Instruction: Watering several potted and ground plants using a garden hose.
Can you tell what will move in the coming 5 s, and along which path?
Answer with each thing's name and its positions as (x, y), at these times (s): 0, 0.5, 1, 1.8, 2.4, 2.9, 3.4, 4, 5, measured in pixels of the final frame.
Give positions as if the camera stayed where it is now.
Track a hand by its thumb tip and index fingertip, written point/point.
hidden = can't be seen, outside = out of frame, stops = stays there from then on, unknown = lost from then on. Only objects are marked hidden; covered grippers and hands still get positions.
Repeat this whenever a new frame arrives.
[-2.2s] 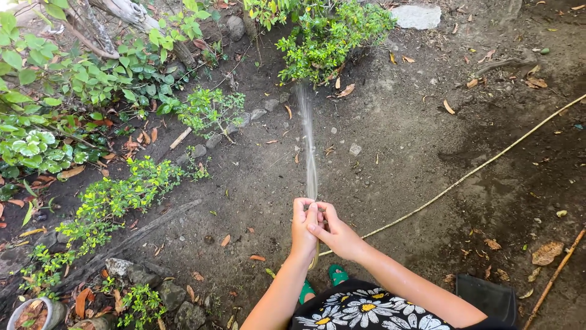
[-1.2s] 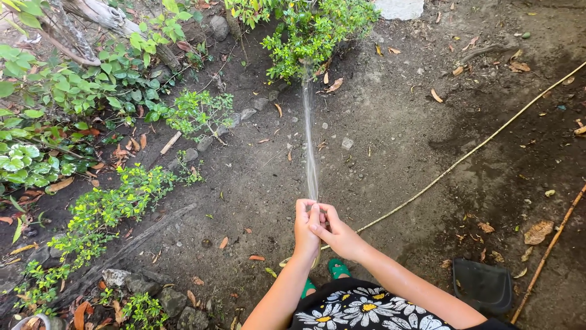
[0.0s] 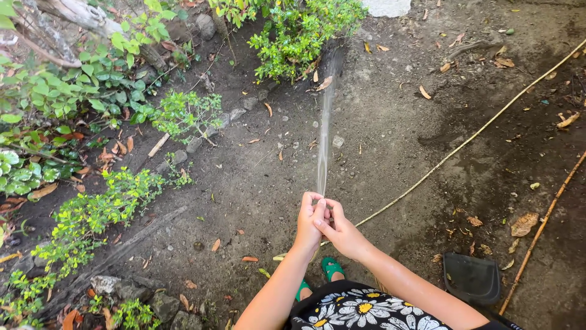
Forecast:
pale yellow garden hose: (432, 171) (419, 181) (415, 186) (396, 205) (405, 208) (395, 213) (377, 222) (368, 232) (256, 295)
left hand: (323, 200)/(323, 201) (310, 210)/(309, 210) (302, 205)/(302, 205) (280, 212)/(280, 212) (290, 200)/(290, 200) (279, 202)/(279, 203) (253, 213)/(253, 215) (237, 224)/(238, 224) (199, 255)/(201, 255)
right hand: (317, 221)/(321, 201) (306, 231)/(306, 212) (301, 230)/(302, 206) (282, 241)/(280, 212) (289, 232)/(290, 201) (283, 231)/(279, 203) (264, 240)/(253, 215) (250, 251)/(238, 225) (210, 283)/(196, 262)

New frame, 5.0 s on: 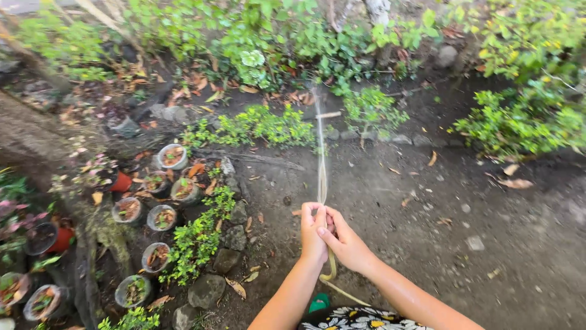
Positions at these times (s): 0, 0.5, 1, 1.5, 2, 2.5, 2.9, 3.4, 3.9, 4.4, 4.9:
pale yellow garden hose: (333, 273) (345, 281) (342, 282) (353, 290) (364, 288) (363, 291) (360, 292) (341, 286) (317, 283) (310, 281) (304, 285)
left hand: (322, 207)/(322, 208) (340, 202)/(340, 203) (327, 205)/(327, 205) (345, 208)/(345, 208) (355, 210)/(355, 209) (349, 210)/(348, 212) (346, 212)/(346, 214) (320, 215)/(319, 216) (277, 215)/(276, 216) (265, 221)/(265, 223) (258, 232)/(258, 233)
right hand: (320, 231)/(320, 209) (337, 223)/(340, 203) (323, 231)/(329, 205) (336, 234)/(346, 209) (345, 236)/(357, 209) (344, 238)/(349, 212) (342, 236)/(345, 215) (320, 241)/(320, 217) (323, 256)/(323, 229) (345, 251)/(342, 232) (342, 253)/(337, 237)

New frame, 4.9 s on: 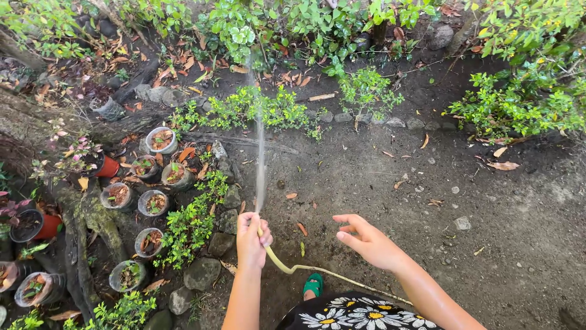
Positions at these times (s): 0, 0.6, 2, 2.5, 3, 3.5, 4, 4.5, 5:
pale yellow garden hose: (302, 267) (309, 269) (344, 272) (371, 275) (376, 272) (359, 271) (315, 217) (314, 271) (305, 275)
left hand: (254, 216)/(254, 217) (274, 219)/(274, 220) (299, 212)/(299, 214) (333, 199)/(332, 201) (338, 193)/(337, 195) (307, 191)/(307, 193) (305, 172)/(305, 173) (283, 190)/(282, 191) (237, 227)/(238, 229)
right hand: (340, 235)/(335, 219) (344, 238)/(338, 223) (355, 238)/(350, 223) (374, 239)/(370, 224) (383, 242)/(380, 227) (373, 244)/(367, 228) (313, 270)/(301, 244) (349, 207)/(365, 173) (365, 234)/(368, 211)

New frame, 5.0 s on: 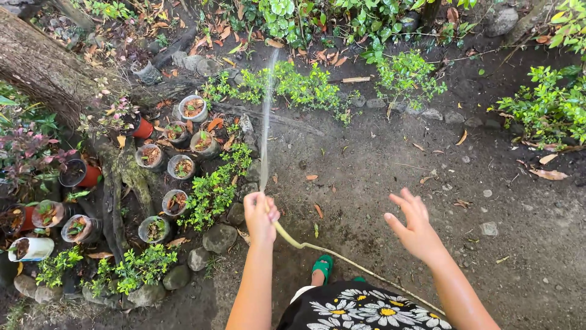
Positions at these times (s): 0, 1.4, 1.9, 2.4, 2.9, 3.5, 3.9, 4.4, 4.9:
pale yellow garden hose: (320, 248) (275, 265) (257, 268) stops
left hand: (260, 194)/(261, 196) (199, 212)/(200, 214) (172, 217)/(173, 218) (167, 217)/(170, 218) (163, 216)/(165, 218) (167, 214)/(170, 215) (180, 212)/(182, 214) stops
right hand: (387, 218)/(392, 196) (324, 233)/(322, 223) (298, 233)/(297, 223) (291, 233)/(289, 223) (294, 235)/(293, 225) (291, 233)/(291, 223) (291, 233)/(291, 223) stops

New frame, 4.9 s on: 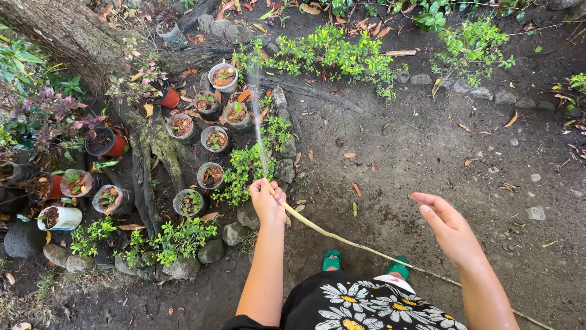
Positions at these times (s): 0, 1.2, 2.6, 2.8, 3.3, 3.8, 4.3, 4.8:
pale yellow garden hose: (350, 243) (365, 245) (369, 246) (372, 248) (374, 246) (376, 246) (377, 247) (382, 245)
left hand: (263, 179)/(264, 182) (283, 173)/(283, 176) (292, 175)/(292, 177) (300, 177)/(300, 178) (303, 176)/(303, 177) (305, 175)/(304, 177) (305, 177)/(304, 179) (330, 180)/(328, 182)
right hand: (424, 207)/(414, 197) (436, 214)/(426, 203) (437, 216)/(427, 205) (439, 217)/(429, 206) (443, 220)/(433, 209) (444, 219)/(434, 209) stops

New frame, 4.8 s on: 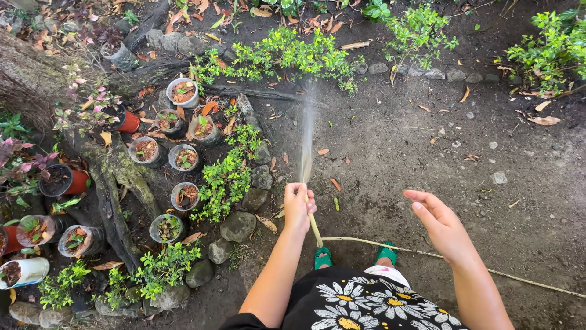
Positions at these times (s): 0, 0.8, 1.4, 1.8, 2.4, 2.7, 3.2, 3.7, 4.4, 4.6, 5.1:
pale yellow garden hose: (363, 240) (368, 239) (372, 237) (380, 236) (378, 241) (376, 242) (375, 243) (376, 242) (383, 239) (400, 239) (451, 243)
left hand: (303, 184)/(302, 187) (311, 186)/(310, 189) (325, 186)/(323, 188) (337, 186)/(335, 188) (332, 189)/(329, 191) (338, 191)/(335, 192) (331, 191)/(329, 193) (336, 192)/(334, 193) (351, 196)/(348, 198) (351, 200)/(348, 200) (367, 200)/(363, 200)
right hand: (416, 205)/(406, 195) (422, 206)/(412, 196) (429, 213)/(419, 202) (443, 220)/(433, 208) (442, 220)/(432, 208) (441, 220)/(432, 208) (441, 223)/(431, 211) (444, 224)/(434, 211) (459, 226)/(451, 214) (487, 229)/(481, 219) (434, 279)/(434, 275)

